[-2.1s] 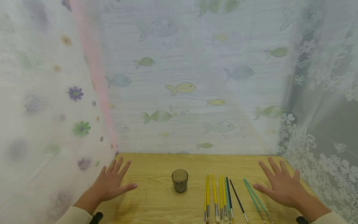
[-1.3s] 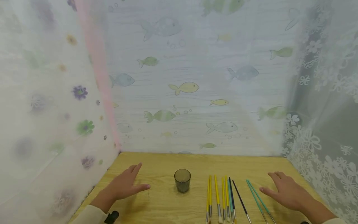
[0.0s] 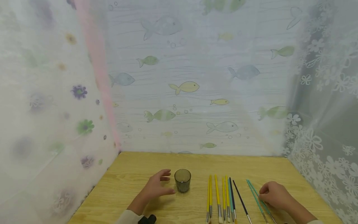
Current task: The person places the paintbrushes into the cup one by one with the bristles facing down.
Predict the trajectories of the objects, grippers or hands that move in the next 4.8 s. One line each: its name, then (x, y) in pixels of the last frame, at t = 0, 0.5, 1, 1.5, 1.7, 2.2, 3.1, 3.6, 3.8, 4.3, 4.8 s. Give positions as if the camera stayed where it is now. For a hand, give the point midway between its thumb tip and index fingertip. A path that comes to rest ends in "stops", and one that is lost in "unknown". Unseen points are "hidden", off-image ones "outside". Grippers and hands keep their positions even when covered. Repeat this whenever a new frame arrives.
teal paintbrush: (262, 202) (261, 202) (261, 202) (260, 200) (259, 197) (249, 186) (220, 170) (210, 162) (208, 159) (199, 165) (194, 171)
left hand: (171, 179) (177, 177) (179, 177) stops
right hand: (257, 194) (255, 196) (257, 197) (255, 195) (253, 191) (243, 178) (219, 163) (211, 157) (208, 157) (197, 162) (192, 168)

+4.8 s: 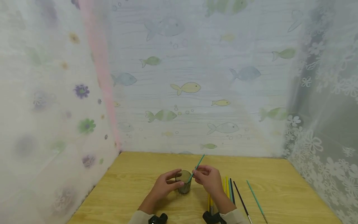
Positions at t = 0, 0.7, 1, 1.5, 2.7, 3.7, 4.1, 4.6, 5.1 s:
right hand: (193, 168) (192, 170) (193, 170) (195, 167) (220, 175) (250, 182) (255, 190) (252, 193) (251, 196)

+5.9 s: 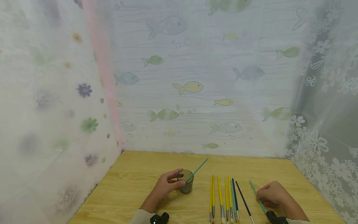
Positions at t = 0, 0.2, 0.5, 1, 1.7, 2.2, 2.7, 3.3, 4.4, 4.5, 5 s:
teal paintbrush: (260, 201) (260, 199) (261, 196) (261, 194) (258, 183) (247, 171) (238, 159) (225, 156) (205, 163) (203, 164) (199, 169)
right hand: (255, 195) (256, 192) (256, 190) (254, 189) (250, 174) (243, 162) (239, 150) (225, 150) (205, 158) (204, 158) (198, 162)

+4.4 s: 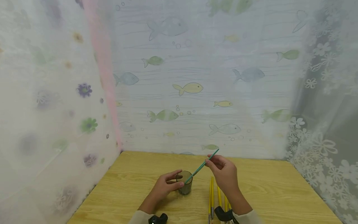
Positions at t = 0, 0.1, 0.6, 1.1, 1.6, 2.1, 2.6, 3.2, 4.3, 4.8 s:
teal paintbrush: (204, 164) (202, 165) (198, 170) (196, 172) stops
right hand: (204, 159) (203, 160) (197, 163) (194, 167) (193, 170) (192, 171) (194, 173) (199, 168) (216, 171) (229, 176)

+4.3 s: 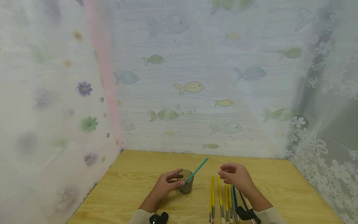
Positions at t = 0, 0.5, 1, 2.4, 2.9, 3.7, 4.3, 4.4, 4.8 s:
right hand: (217, 170) (230, 175) (240, 183) (239, 196) (239, 197) (239, 196) (239, 194) (239, 194) (239, 189)

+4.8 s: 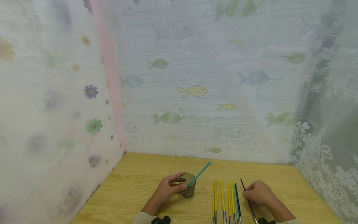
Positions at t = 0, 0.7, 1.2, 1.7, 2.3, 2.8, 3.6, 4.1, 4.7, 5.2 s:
thin black paintbrush: (249, 201) (243, 187) (233, 173) (219, 169) (212, 165) (204, 169) (199, 175) stops
right hand: (242, 194) (235, 180) (225, 166) (215, 163) (211, 161) (203, 165) (197, 172) (195, 173) (199, 172) (199, 172)

